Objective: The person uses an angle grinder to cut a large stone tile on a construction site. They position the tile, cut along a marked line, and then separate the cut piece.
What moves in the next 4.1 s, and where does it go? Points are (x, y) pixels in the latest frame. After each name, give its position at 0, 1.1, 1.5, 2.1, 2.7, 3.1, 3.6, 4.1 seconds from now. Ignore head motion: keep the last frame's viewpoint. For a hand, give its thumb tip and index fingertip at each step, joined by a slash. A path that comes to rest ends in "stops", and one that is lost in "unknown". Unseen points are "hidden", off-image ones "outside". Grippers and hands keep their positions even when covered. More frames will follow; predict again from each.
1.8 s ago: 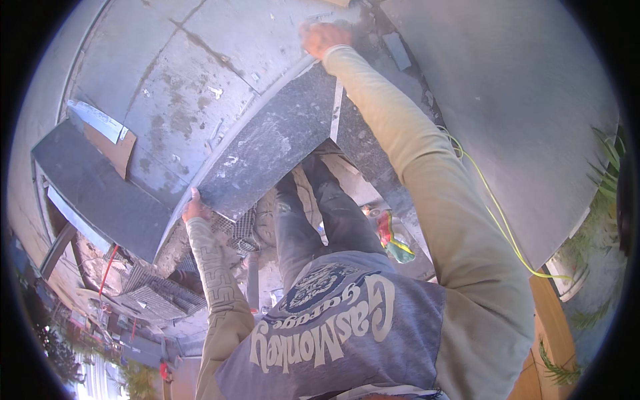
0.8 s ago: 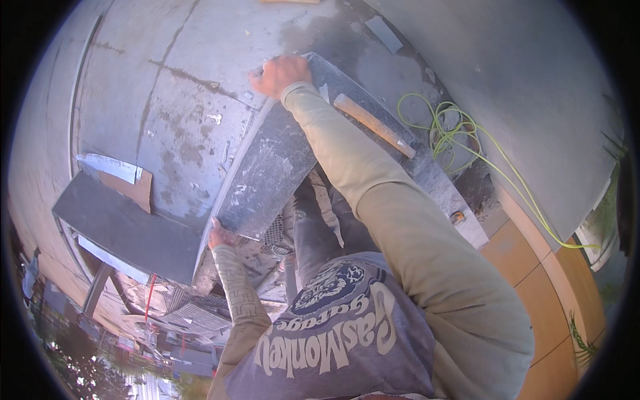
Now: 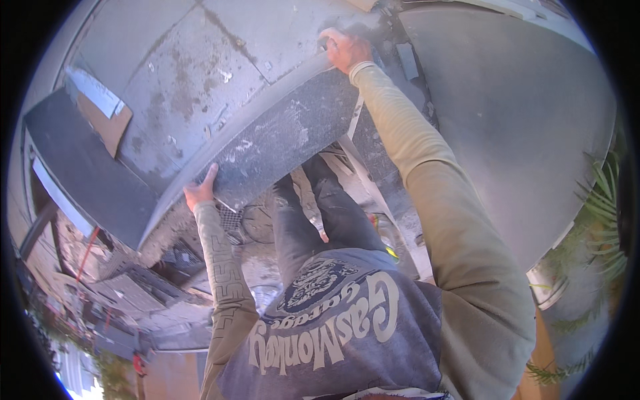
left hand: (217, 168)/(201, 178) (208, 166)/(206, 183) (209, 167)/(207, 184) (212, 175)/(209, 178) (211, 169)/(211, 181) (208, 170)/(210, 179) (201, 173)/(205, 178) (193, 173)/(203, 182)
right hand: (329, 41)/(322, 36) (343, 43)/(336, 34) (344, 45)/(338, 39) (345, 44)/(345, 43) (345, 44)/(346, 43) (345, 43)/(347, 44) (335, 48)/(334, 44) (328, 41)/(332, 25)

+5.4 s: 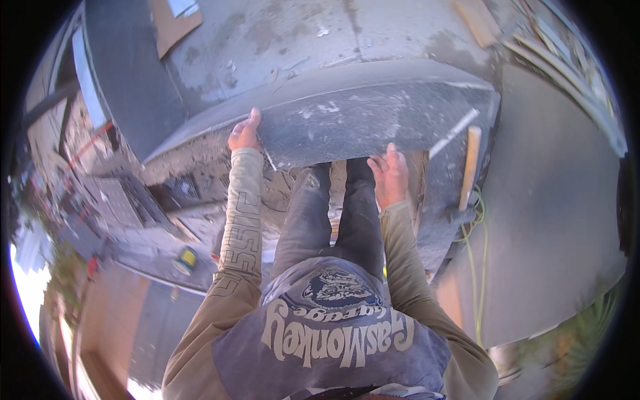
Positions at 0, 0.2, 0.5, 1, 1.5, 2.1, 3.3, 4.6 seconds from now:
long grey stone tile: (362, 122) (358, 124) (343, 125) (338, 123) (338, 127) (331, 154) (351, 168) (355, 284)
left hand: (255, 111)/(255, 121) (258, 114)/(259, 125) (256, 120)/(261, 128) (260, 119)/(261, 127) (252, 124)/(255, 129) (233, 172)/(235, 168) (234, 196)/(232, 192) (314, 205)/(315, 208)
right hand: (394, 149)/(387, 147) (403, 141)/(392, 139) (407, 137)/(396, 137) (408, 136)/(393, 133) (425, 133)/(401, 122) (435, 134)/(406, 117) (430, 157)/(394, 143) (366, 281)/(361, 284)

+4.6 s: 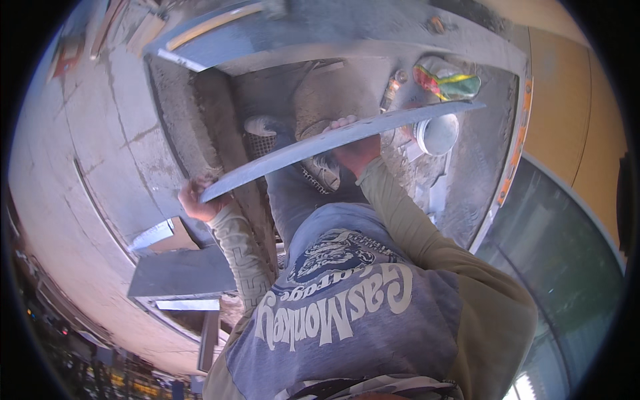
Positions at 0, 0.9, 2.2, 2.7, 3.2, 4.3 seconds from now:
long grey stone tile: (335, 138) (446, 168) (432, 141) stops
left hand: (183, 190)/(193, 187) (457, 82)/(449, 86) (436, 100)/(442, 96) (439, 102)/(442, 97) (427, 109)/(428, 109) (392, 88)/(390, 91)
right hand: (360, 118)/(354, 126) (442, 205)/(443, 194) (423, 187)/(426, 181) (435, 178)/(435, 177) (438, 180)/(438, 181) (388, 105)/(391, 107)

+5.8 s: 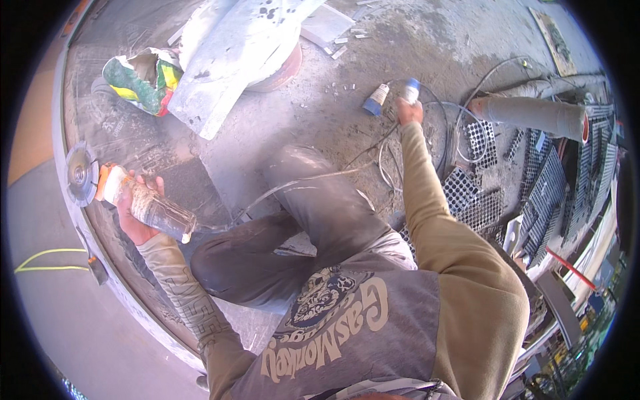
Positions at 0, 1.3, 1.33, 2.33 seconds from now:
angle grinder: (138, 199) (388, 132) (384, 128) (379, 119)
blue and white power connector: (376, 99) (383, 132) (381, 128) (374, 121)
blue and white power connector: (410, 94) (445, 154) (440, 158) (403, 162)
left hand: (127, 191)/(132, 169) (368, 103)/(381, 102) (366, 101)/(379, 100) (361, 97)/(371, 98)
right hand: (393, 95)/(403, 100) (434, 168)/(443, 157) (432, 174)/(439, 164) (410, 157)/(397, 169)

